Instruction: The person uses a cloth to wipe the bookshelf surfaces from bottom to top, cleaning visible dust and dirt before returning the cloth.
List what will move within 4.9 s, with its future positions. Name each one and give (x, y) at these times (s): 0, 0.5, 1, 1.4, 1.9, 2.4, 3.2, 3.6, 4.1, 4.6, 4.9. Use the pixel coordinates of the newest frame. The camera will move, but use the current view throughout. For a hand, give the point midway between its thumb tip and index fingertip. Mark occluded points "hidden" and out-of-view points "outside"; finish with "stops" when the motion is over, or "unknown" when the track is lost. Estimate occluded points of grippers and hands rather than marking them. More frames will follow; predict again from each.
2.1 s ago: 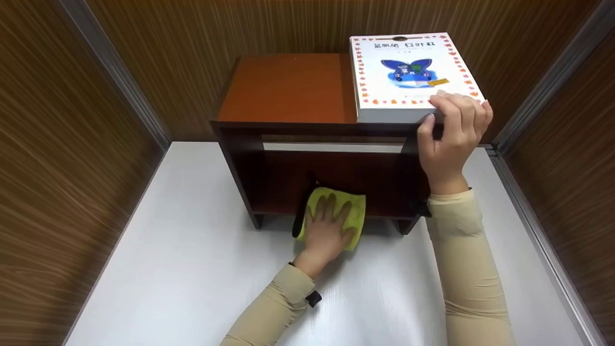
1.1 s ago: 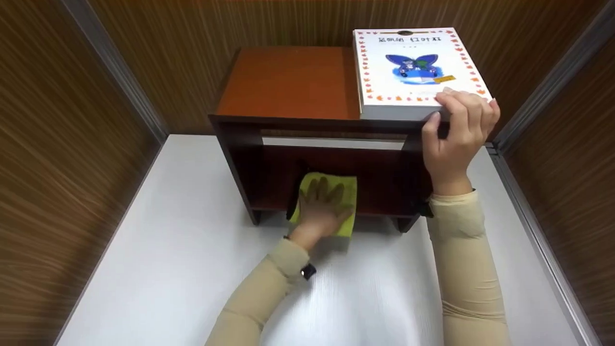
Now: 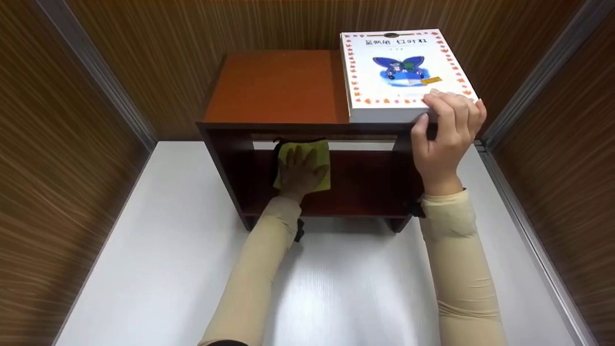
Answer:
yellow-green cleaning cloth: (303, 165) (294, 181) (289, 196) (289, 205) (284, 210) (279, 216) (276, 194) (280, 171) (281, 166) (281, 169) (280, 172)
left hand: (327, 156) (317, 171) (312, 185) (312, 195) unknown

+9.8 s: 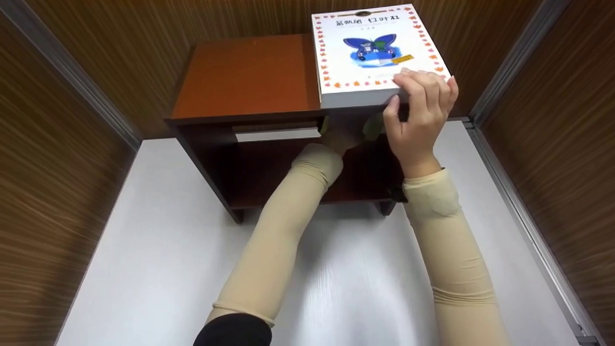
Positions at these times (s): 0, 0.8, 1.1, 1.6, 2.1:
yellow-green cleaning cloth: (369, 127) (297, 127) (277, 128) (270, 129) (270, 129)
left hand: (364, 120) (300, 119) (278, 120) (262, 114) (268, 115)

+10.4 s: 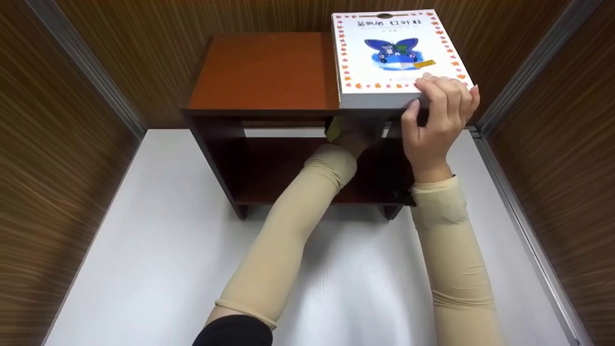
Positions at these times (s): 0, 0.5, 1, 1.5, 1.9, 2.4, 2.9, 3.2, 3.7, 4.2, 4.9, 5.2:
yellow-green cleaning cloth: hidden (301, 127) (268, 126) (290, 128) (340, 147) (393, 168) (399, 130) (408, 141) (398, 164) (397, 164) (400, 163) (408, 154)
right hand: (421, 91) (422, 90) (423, 91) (424, 90) (423, 89) (424, 90) (424, 91) (431, 96) (492, 62) (486, 78) stops

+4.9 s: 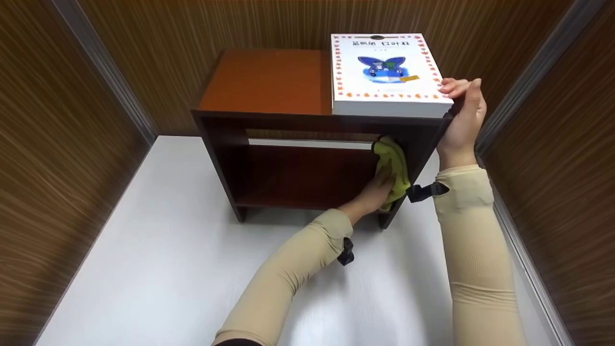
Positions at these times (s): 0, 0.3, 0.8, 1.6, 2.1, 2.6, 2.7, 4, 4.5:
yellow-green cleaning cloth: (392, 171) (398, 162) (415, 147) (393, 181) (391, 182) (391, 183) (391, 183) (391, 185) (394, 169)
left hand: (400, 164) (405, 152) (420, 131) (399, 173) (395, 178) (395, 179) (395, 179) (394, 180) (402, 160)

